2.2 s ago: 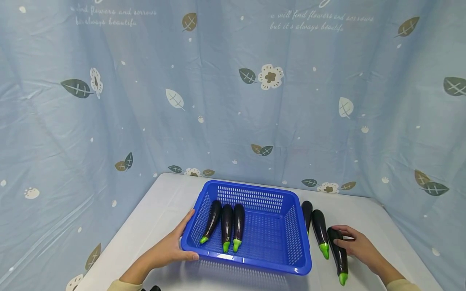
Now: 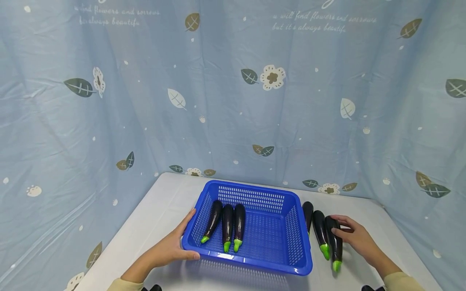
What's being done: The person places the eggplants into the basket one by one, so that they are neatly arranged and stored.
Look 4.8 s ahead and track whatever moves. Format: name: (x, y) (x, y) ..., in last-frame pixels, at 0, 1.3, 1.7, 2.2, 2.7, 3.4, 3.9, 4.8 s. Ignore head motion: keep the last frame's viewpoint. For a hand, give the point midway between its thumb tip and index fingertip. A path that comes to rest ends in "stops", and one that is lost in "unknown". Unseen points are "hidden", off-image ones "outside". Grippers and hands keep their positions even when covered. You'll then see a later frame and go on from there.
dark purple eggplant with green stem: (335, 240) (326, 233) (323, 229) (321, 225) (317, 219) (309, 213) (301, 212) (283, 209)
right hand: (332, 225) (323, 216) (321, 212) (318, 209) (315, 203) (308, 197) (298, 196) (280, 193)

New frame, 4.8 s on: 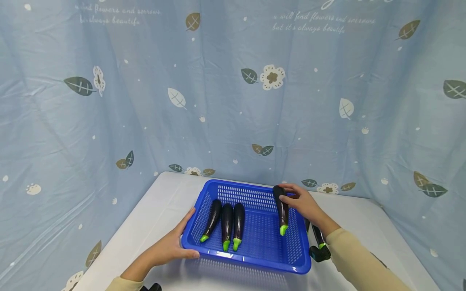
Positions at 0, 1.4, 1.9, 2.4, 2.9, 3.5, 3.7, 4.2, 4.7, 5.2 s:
dark purple eggplant with green stem: (282, 209) (261, 218) (256, 221) (253, 224) stops
right hand: (279, 192) (256, 204) (251, 207) (248, 211) (246, 214) (246, 214) (247, 213) (254, 207) (258, 205) (265, 201)

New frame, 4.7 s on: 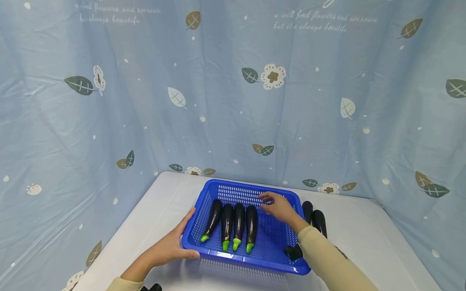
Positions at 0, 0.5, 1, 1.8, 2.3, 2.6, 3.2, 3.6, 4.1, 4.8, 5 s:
right hand: (259, 205) (265, 201) (272, 195) (287, 192) (297, 195) (302, 197) (311, 203) (317, 208) (320, 213) (318, 218) (318, 219)

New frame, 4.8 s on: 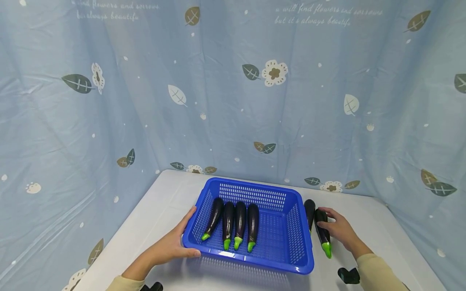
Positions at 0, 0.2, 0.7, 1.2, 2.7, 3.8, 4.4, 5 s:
dark purple eggplant with green stem: (323, 231) (323, 231) (322, 232) (321, 232) (322, 226) (318, 219) (312, 215) (304, 213)
right hand: (320, 217) (320, 218) (321, 219) (321, 218) (320, 211) (315, 200) (311, 195) (303, 192)

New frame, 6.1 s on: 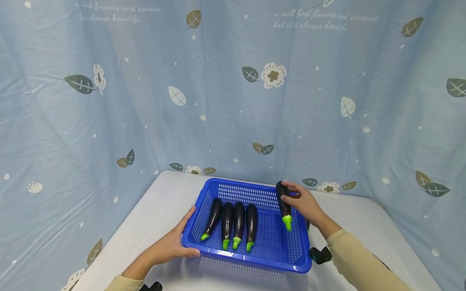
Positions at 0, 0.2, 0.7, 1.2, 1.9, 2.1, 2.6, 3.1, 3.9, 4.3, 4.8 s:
dark purple eggplant with green stem: (285, 205) (282, 204) (277, 210) (269, 217) (266, 223) (265, 226) stops
right hand: (281, 191) (279, 192) (272, 197) (264, 204) (261, 213) (260, 215) (260, 218) (260, 217) (263, 210) (267, 203) (276, 195)

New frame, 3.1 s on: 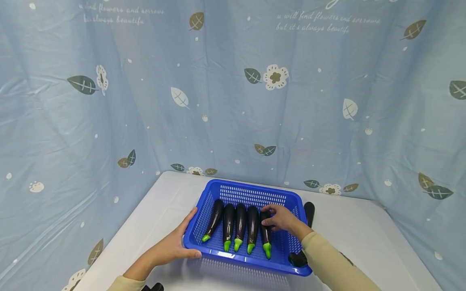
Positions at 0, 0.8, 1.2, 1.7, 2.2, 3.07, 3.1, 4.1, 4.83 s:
right hand: (261, 219) (264, 212) (269, 205) (277, 197) (288, 194) (311, 200) (312, 200) (311, 211) (311, 212)

